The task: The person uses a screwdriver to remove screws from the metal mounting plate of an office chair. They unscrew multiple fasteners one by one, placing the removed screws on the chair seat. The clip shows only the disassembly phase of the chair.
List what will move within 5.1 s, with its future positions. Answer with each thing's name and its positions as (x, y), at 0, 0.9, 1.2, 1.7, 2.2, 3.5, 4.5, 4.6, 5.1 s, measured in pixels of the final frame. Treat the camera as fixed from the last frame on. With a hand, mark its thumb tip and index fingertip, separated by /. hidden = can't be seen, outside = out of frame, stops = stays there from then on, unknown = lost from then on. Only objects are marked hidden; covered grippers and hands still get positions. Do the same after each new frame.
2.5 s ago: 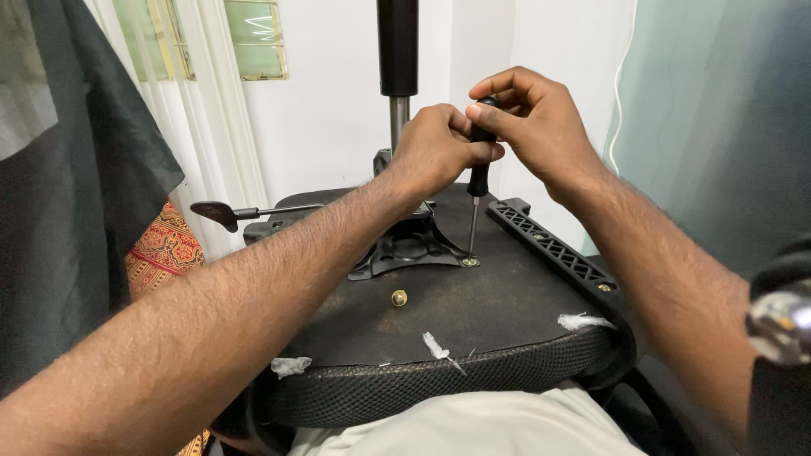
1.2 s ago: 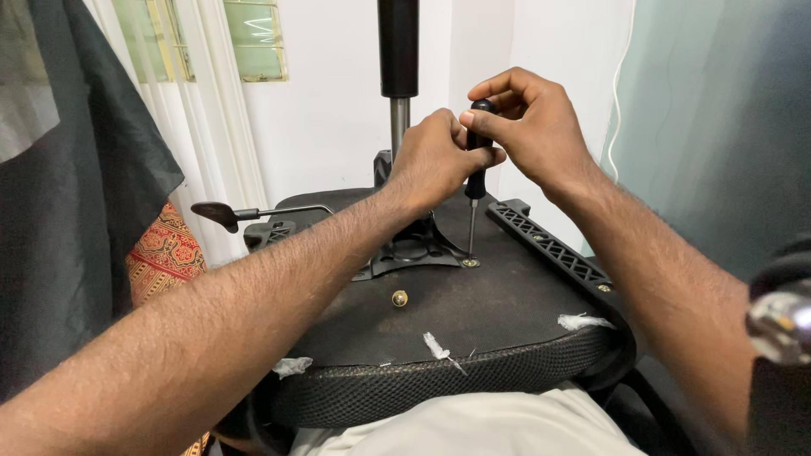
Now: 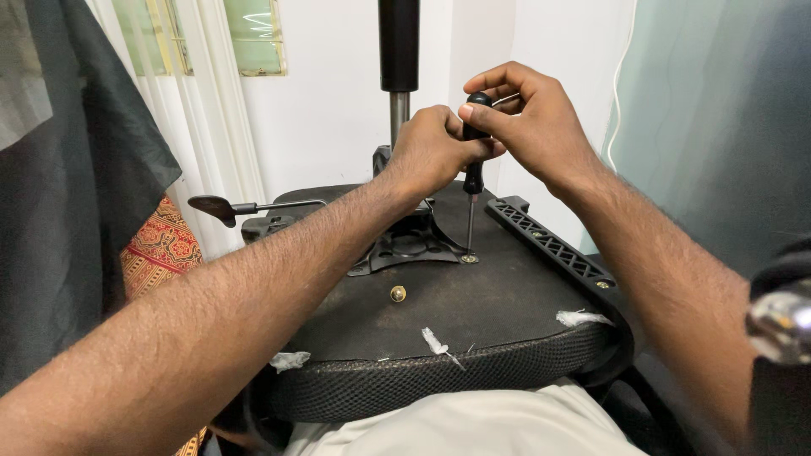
left hand: (497, 150)/(464, 152) (477, 135)/(474, 144) (478, 135)/(478, 143) (492, 132)/(472, 148) (486, 138)/(483, 142) (494, 145)/(489, 145) (494, 142)/(482, 148) (489, 140)/(490, 149) (494, 147)/(469, 143)
right hand: (469, 108)/(472, 93) (476, 109)/(467, 94) (477, 106)/(469, 93) (484, 105)/(473, 90) (490, 102)/(474, 88) (483, 108)/(479, 96) (476, 106)/(477, 97) (479, 106)/(476, 91) (485, 103)/(471, 92)

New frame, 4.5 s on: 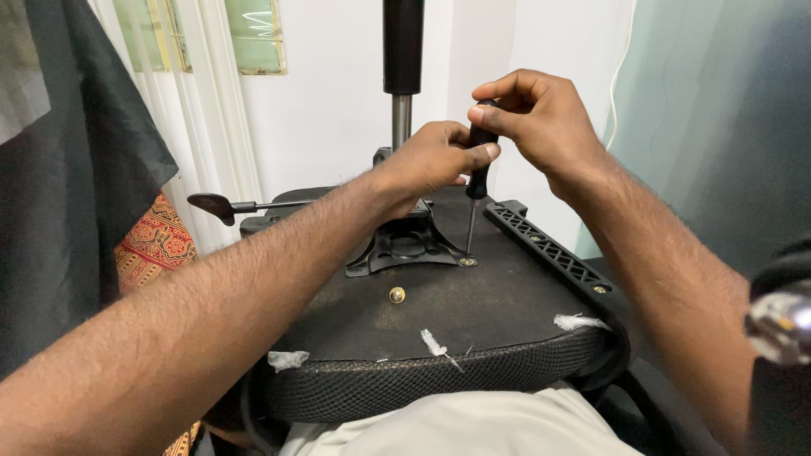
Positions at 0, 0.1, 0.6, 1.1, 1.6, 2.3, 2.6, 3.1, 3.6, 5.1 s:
left hand: (496, 147)/(483, 153) (490, 145)/(491, 154) (495, 152)/(470, 148) (507, 150)/(474, 163) (496, 147)/(487, 156) (494, 147)/(494, 153) (490, 152)/(485, 157) (500, 158)/(472, 152) (494, 142)/(486, 149) (484, 150)/(470, 127)
right hand: (478, 111)/(480, 103) (482, 111)/(479, 97) (488, 108)/(474, 98) (483, 115)/(477, 95) (491, 109)/(479, 95) (483, 112)/(480, 102) (488, 112)/(484, 104) (488, 108)/(477, 100) (487, 106)/(479, 88) (491, 100)/(489, 80)

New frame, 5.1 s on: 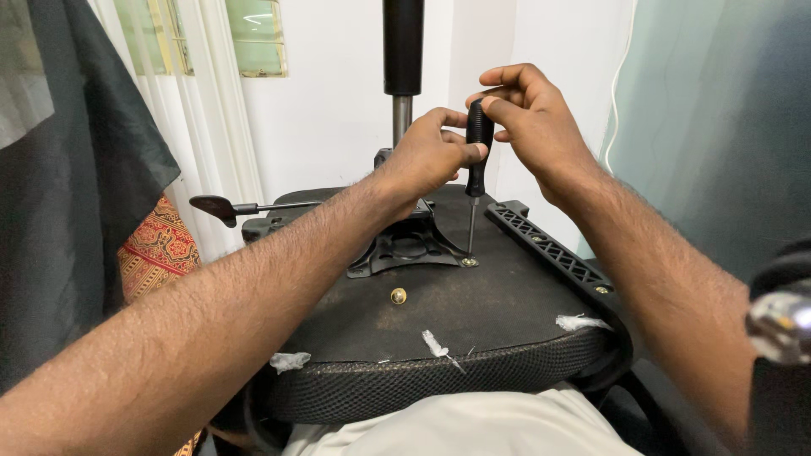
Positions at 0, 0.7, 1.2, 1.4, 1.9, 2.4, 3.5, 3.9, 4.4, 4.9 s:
right hand: (488, 99)/(485, 79) (484, 105)/(491, 85) (481, 106)/(479, 117) (481, 104)/(471, 117) (481, 106)/(495, 90) (471, 108)/(492, 84) (496, 106)/(499, 82) (475, 115)/(501, 81) (489, 107)/(494, 81) (482, 109)/(500, 79)

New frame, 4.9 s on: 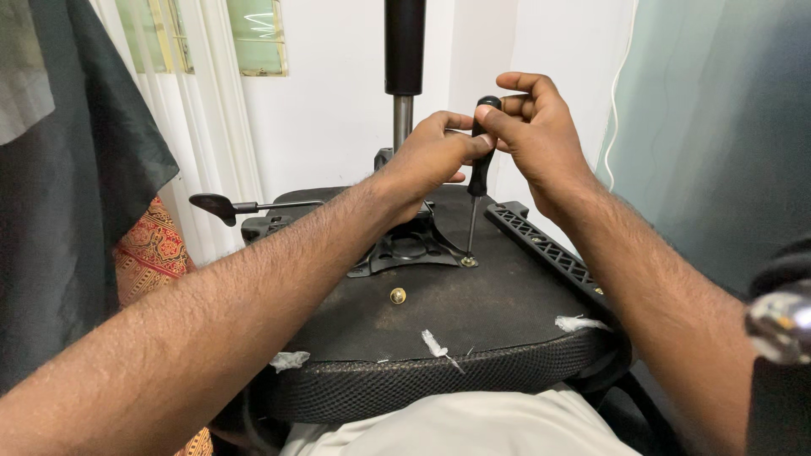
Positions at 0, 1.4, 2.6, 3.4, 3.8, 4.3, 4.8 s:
left hand: (485, 138)/(467, 126) (493, 148)/(465, 128) (491, 141)/(487, 153) (492, 145)/(483, 155) (498, 141)/(485, 150) (493, 144)/(486, 143) (483, 136)/(486, 143)
right hand: (485, 112)/(503, 82) (482, 116)/(500, 86) (493, 100)/(503, 79) (483, 107)/(505, 77) (490, 109)/(508, 79) (490, 100)/(509, 77) (504, 103)/(506, 77)

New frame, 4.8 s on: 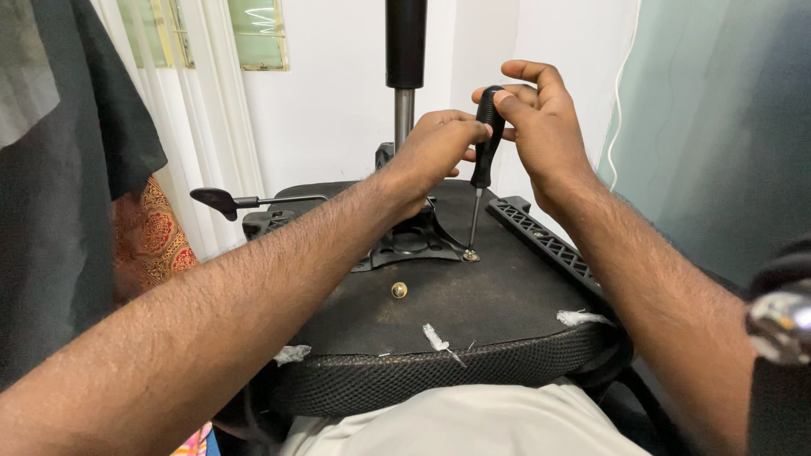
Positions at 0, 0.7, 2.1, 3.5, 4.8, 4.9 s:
left hand: (485, 130)/(487, 137) (495, 133)/(487, 138) (492, 130)/(479, 133) (497, 148)/(483, 147) (481, 135)/(482, 140) (485, 136)/(485, 144)
right hand: (506, 96)/(508, 70) (494, 101)/(508, 72) (491, 104)/(507, 75) (480, 110)/(510, 73) (501, 100)/(501, 75) (496, 97)/(506, 76)

